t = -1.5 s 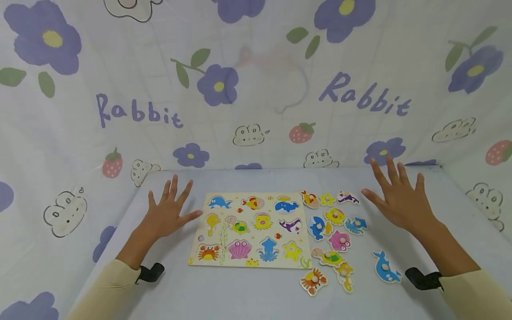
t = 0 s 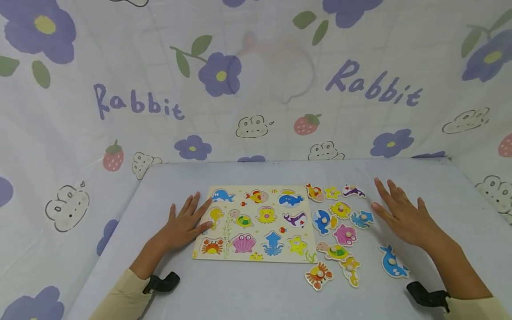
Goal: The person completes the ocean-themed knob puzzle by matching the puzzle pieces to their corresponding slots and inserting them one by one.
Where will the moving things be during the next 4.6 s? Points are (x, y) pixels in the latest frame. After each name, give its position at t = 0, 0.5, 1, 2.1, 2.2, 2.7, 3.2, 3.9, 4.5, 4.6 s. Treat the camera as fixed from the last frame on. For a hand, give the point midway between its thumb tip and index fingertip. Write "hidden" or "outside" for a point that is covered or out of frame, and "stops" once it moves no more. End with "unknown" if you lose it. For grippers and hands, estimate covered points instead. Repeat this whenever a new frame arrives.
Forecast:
right hand: (367, 190) (362, 205) (359, 214) stops

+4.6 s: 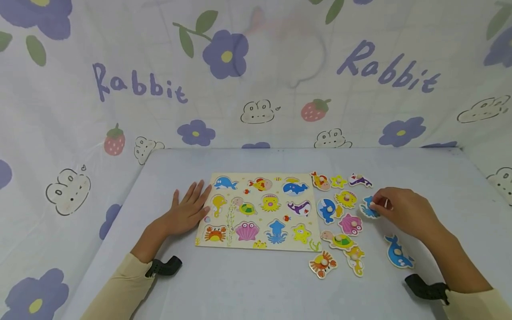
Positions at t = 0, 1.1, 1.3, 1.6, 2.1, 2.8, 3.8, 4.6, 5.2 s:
blue squid puzzle piece: (371, 207) (310, 210) (298, 214) (287, 223) (277, 233) stops
right hand: (366, 204) (310, 207) (299, 211) (288, 219) (279, 226) (278, 226) (285, 226) (331, 203) (341, 197)

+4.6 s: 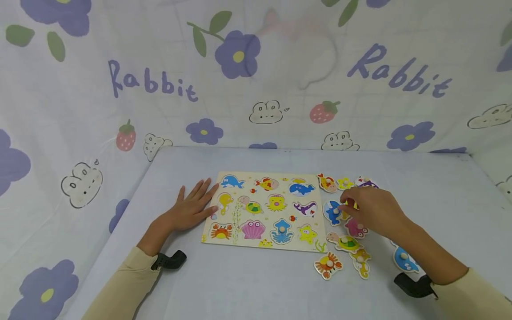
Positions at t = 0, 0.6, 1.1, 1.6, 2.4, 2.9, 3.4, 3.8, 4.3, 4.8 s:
yellow octopus puzzle piece: (350, 202) (351, 202) (352, 202) (353, 201) (349, 194) (334, 195) (318, 195) (303, 195) (289, 198) (278, 203)
right hand: (338, 205) (347, 199) (349, 198) (349, 197) (346, 190) (331, 190) (316, 190) (302, 189) (288, 193) (280, 198)

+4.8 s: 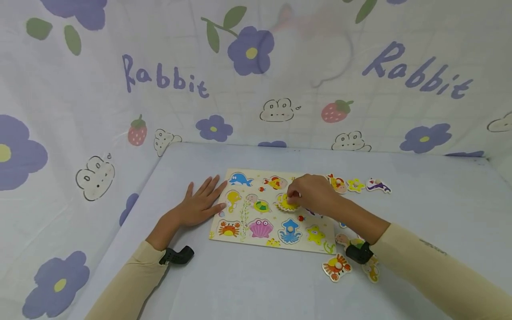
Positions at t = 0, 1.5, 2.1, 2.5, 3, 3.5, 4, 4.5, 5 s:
orange crab puzzle piece: (337, 268) (337, 268) (337, 268) (337, 268) (337, 268) (335, 267) (334, 270) (329, 274) (326, 277)
right hand: (288, 197) (284, 197) (301, 210) (313, 231) (322, 249) (331, 260) (331, 263) (323, 267) (320, 270)

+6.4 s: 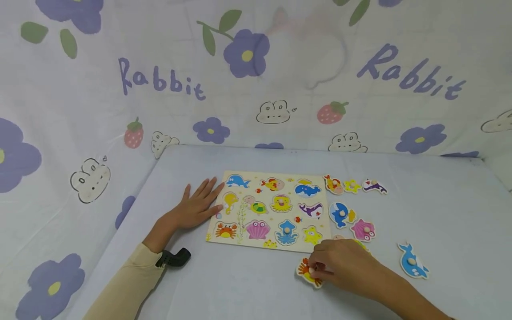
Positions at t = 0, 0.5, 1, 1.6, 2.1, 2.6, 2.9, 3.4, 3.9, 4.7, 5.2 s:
orange crab puzzle piece: (310, 272) (295, 255) (266, 236) (241, 229) (228, 228) stops
right hand: (308, 263) (295, 248) (269, 231) (246, 223) (235, 222) (231, 223) (231, 225) (230, 224) (249, 219) (351, 219) (392, 241)

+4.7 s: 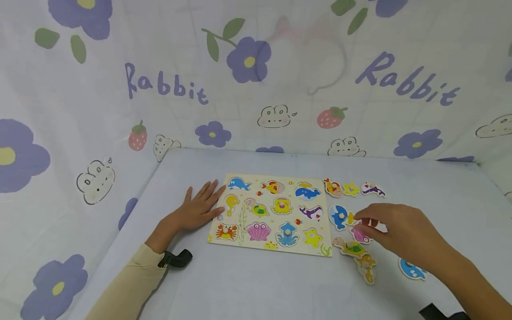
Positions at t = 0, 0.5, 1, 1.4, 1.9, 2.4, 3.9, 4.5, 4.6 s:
light blue dolphin puzzle piece: (411, 268) (411, 268) (411, 265) (411, 264) (409, 259) (404, 257) (305, 212) (263, 191) (257, 189)
right hand: (350, 220) (390, 243) (399, 254) (398, 255) (399, 250) (395, 246) (306, 207) (268, 189) (263, 187)

